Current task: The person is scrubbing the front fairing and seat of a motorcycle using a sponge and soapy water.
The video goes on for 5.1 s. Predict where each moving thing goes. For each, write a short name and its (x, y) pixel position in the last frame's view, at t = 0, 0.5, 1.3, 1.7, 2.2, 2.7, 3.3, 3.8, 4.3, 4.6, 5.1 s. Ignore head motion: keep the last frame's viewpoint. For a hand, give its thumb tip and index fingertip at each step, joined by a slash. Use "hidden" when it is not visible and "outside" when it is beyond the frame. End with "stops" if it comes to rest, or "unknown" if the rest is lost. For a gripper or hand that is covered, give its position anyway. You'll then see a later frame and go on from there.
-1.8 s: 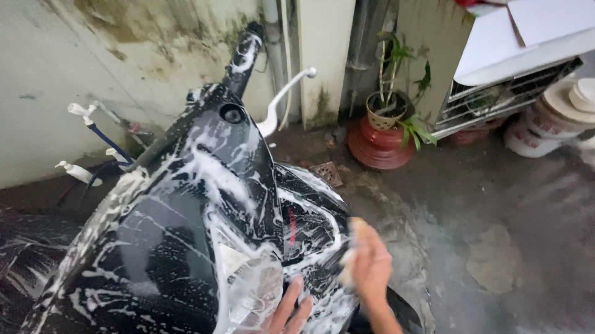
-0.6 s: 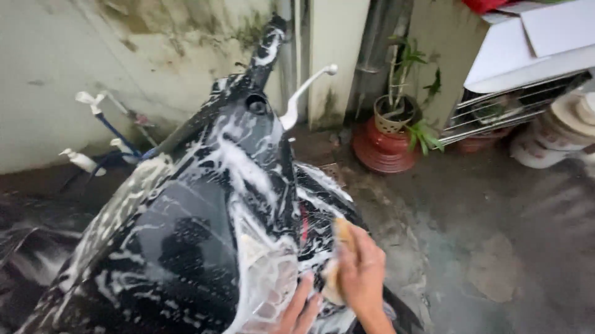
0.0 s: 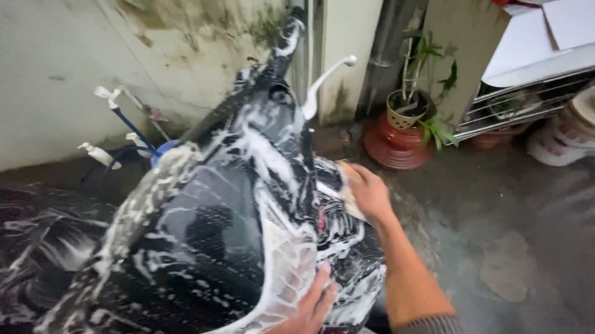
yellow-orange sponge: (350, 188) (344, 278) (365, 217) (370, 259) (298, 332) (301, 321) (377, 280) (355, 261) (326, 190) (314, 188) (332, 243)
left hand: (320, 300)/(332, 282) (330, 306)/(338, 278) outside/(328, 284) outside/(329, 286) outside/(280, 333) outside/(268, 329) (322, 318)/(333, 290) (333, 297)/(337, 283) (344, 292)/(344, 279) (342, 296)/(344, 281) (341, 303)/(346, 282)
right hand: (350, 177)/(346, 166) (356, 259)/(359, 239) (367, 205)/(368, 195) (380, 250)/(383, 239) (310, 300)/(308, 278) (315, 297)/(313, 283) (383, 271)/(388, 263) (368, 244)/(364, 229) (324, 175)/(315, 165) (303, 163)/(299, 157) (329, 212)/(325, 193)

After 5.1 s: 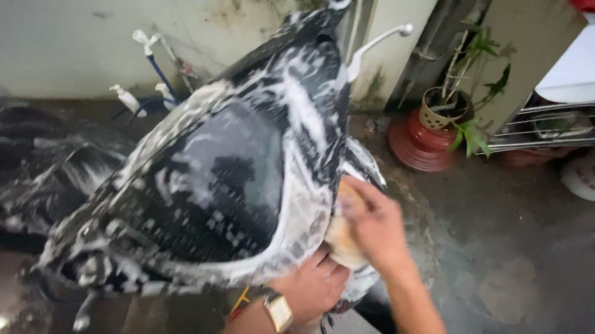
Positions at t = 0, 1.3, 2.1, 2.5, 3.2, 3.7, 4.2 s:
yellow-orange sponge: (345, 225) (170, 151) (90, 160) (125, 124) (160, 127) (132, 168) (94, 206)
left hand: (341, 288)/(349, 269) outside (58, 158)/(138, 139) (106, 108)/(162, 91) (141, 117)/(182, 91) (133, 170)/(152, 135) (83, 204)/(122, 176)
right hand: (348, 194)/(348, 175) (164, 155)/(176, 139) (204, 92)/(256, 44) (216, 92)/(248, 48) (226, 88)/(250, 53) (215, 92)/(243, 49) (192, 97)/(216, 50)

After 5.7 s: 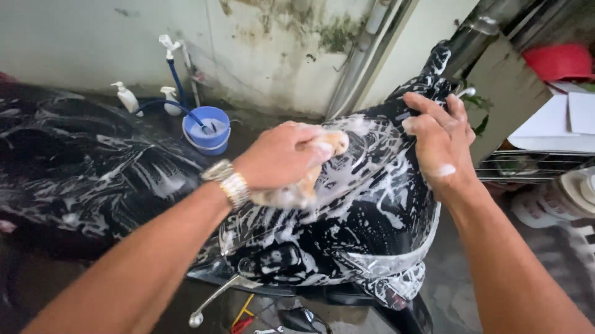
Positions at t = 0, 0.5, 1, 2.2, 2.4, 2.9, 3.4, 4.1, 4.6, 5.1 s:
yellow-orange sponge: (309, 170) (300, 227) (352, 279) (372, 199) (355, 182) (333, 133) (301, 155) (350, 142) (346, 156) (288, 203)
left hand: (328, 155)/(326, 142) (304, 205)/(288, 199) (378, 284)/(343, 260) (380, 189)/(365, 154) (372, 152)/(376, 140) (351, 108)/(357, 110) (306, 133)/(315, 134) (365, 125)/(378, 130) (366, 146)/(381, 124) (307, 197)/(324, 172)
right hand: (407, 121)/(403, 94) (422, 133)/(407, 105) (432, 138)/(412, 109) (428, 132)/(412, 102) (421, 133)/(410, 103) (418, 127)/(408, 97) (415, 127)/(408, 101) (419, 119)/(410, 97) (424, 111)/(432, 87) (420, 116)/(432, 85)

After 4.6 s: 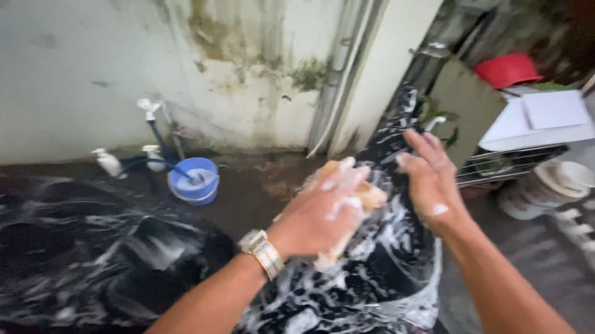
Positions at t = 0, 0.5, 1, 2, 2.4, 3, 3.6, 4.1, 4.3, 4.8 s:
yellow-orange sponge: (344, 206) (300, 265) (281, 300) (228, 331) (220, 319) (359, 230) (411, 199) (442, 196) (444, 183) (430, 182)
left hand: (361, 196)/(370, 170) (317, 258)/(327, 226) (295, 305)/(290, 262) (233, 308)/(227, 303) (213, 302)/(200, 302) (367, 207)/(353, 202) (424, 137)/(407, 122) (440, 173)/(402, 153) (446, 163)/(409, 140) (459, 143)/(416, 110)
right hand: (406, 155)/(408, 131) (404, 161)/(407, 129) (411, 164)/(411, 133) (415, 169)/(412, 135) (410, 165)/(409, 134) (408, 164)/(410, 137) (389, 246)/(431, 142) (442, 211)/(450, 190) (436, 200)/(449, 178) (431, 198)/(437, 171)

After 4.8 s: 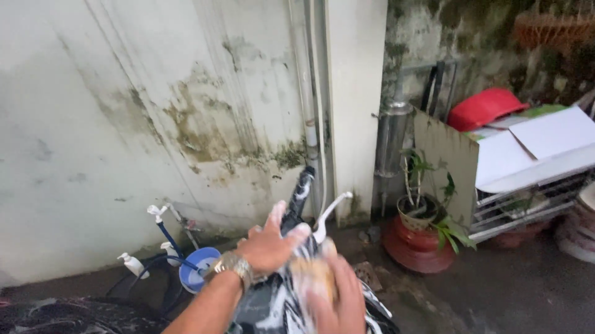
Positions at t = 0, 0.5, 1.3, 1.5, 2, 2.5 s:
yellow-orange sponge: (314, 276) (301, 298) (287, 246) (327, 254) (342, 320) (328, 267)
left hand: (309, 236)/(284, 204) (300, 221)/(280, 208) (268, 198)/(290, 202) (292, 222)/(289, 207) (331, 267)/(283, 210) (327, 257)/(280, 204)
right hand: (313, 297)/(326, 261) (301, 290)/(315, 267) (284, 247)/(295, 214) (321, 251)/(326, 240) (320, 269)/(335, 248) (323, 270)/(324, 267)

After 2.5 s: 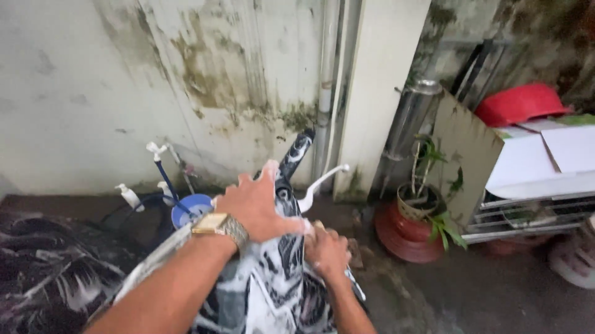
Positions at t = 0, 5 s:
yellow-orange sponge: (316, 238) (331, 279)
right hand: (310, 240)/(312, 236) (332, 283)/(330, 272)

